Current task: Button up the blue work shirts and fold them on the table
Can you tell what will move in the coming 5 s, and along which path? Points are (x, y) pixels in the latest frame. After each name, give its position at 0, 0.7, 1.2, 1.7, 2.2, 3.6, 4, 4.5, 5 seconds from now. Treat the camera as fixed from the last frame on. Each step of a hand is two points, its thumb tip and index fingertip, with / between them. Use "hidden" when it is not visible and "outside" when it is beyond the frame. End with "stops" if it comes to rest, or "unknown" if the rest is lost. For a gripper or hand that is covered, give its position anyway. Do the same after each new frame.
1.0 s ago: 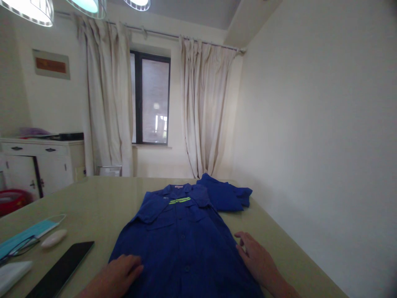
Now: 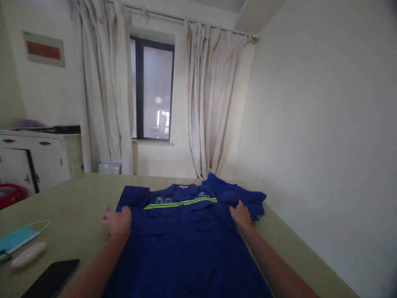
blue work shirt with reflective stripe: (185, 235) (182, 245) (182, 255) (183, 243) (182, 246) (181, 260) (182, 252) (181, 245) (182, 247)
left hand: (129, 205)/(120, 198) (180, 242)/(182, 225) (177, 253)/(180, 243) (179, 218)/(179, 222) (181, 215)/(181, 218) (181, 264)/(184, 240) (178, 235)/(182, 224) (176, 229)/(181, 232) (182, 223)/(184, 223)
right hand: (233, 206)/(239, 199) (182, 237)/(183, 225) (185, 235)/(184, 234) (187, 219)/(184, 223) (187, 217)/(184, 220) (192, 217)/(188, 214) (190, 242)/(186, 233) (186, 234)/(183, 234) (186, 229)/(183, 232)

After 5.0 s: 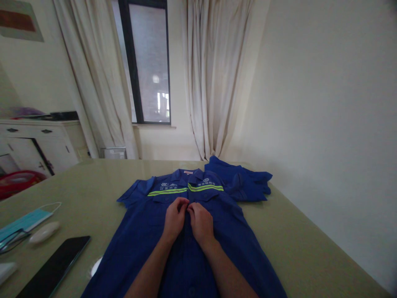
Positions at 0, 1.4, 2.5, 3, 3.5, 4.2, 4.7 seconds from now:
blue work shirt with reflective stripe: (187, 223) (187, 225) (186, 229) (184, 237) (185, 243) stops
left hand: (186, 203)/(188, 203) (186, 221)/(184, 214) (191, 224)/(187, 235) (190, 245)/(181, 257) (186, 239)/(182, 255) (186, 243)/(187, 251) (188, 251)/(182, 266)
right hand: (190, 208)/(187, 211) (189, 225)/(188, 228) (198, 227)/(195, 223) (193, 266)/(188, 267) (193, 264)/(192, 264) (193, 263)/(191, 262) (197, 259)/(193, 261)

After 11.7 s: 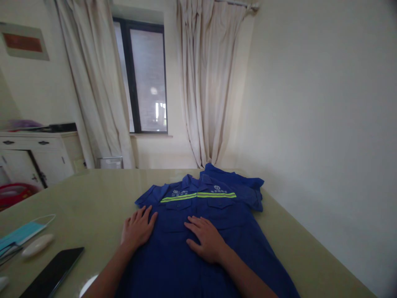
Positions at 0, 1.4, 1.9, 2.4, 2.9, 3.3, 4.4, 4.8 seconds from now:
blue work shirt with reflective stripe: (197, 230) (192, 232) (192, 237) (192, 229) (189, 219) stops
left hand: (154, 215)/(150, 207) (157, 248)/(161, 229) outside/(172, 294) (186, 288)/(189, 240) (183, 232)/(181, 217) (191, 236)/(190, 230) (189, 236)/(192, 234) (184, 235)/(192, 232)
right hand: (187, 243)/(183, 224) (194, 214)/(191, 210) outside (188, 252)/(188, 247) (193, 241)/(191, 233) (200, 220)/(201, 227) (197, 227)/(199, 227) (197, 225)/(199, 228)

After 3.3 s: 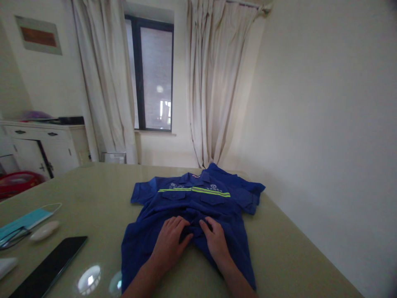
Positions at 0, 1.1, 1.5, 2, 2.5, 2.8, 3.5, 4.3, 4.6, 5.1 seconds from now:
left hand: (190, 233)/(190, 227) (189, 233)/(192, 231) (184, 231)/(191, 229) (183, 232)/(189, 232) (186, 234)/(190, 231) (185, 235)/(191, 232) (185, 233)/(189, 240) (190, 233)/(190, 233) (191, 231)/(190, 229) (191, 233)/(191, 233)
right hand: (200, 218)/(200, 225) (197, 225)/(198, 225) (197, 223)/(199, 226) (195, 229)/(195, 228) (199, 237)/(192, 231) (197, 231)/(194, 228) (193, 230)/(193, 226) (195, 230)/(196, 230) (195, 229)/(195, 228) (199, 225)/(192, 228)

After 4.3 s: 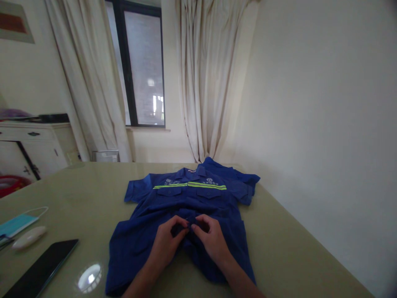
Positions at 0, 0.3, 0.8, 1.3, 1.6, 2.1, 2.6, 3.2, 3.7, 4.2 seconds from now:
right hand: (192, 225)/(193, 224) (192, 224)/(192, 223) (196, 220)/(189, 223) (192, 223)/(191, 225) (193, 225)/(190, 225) (196, 229)/(190, 227) (196, 231)/(192, 232) (195, 232)/(191, 236) stops

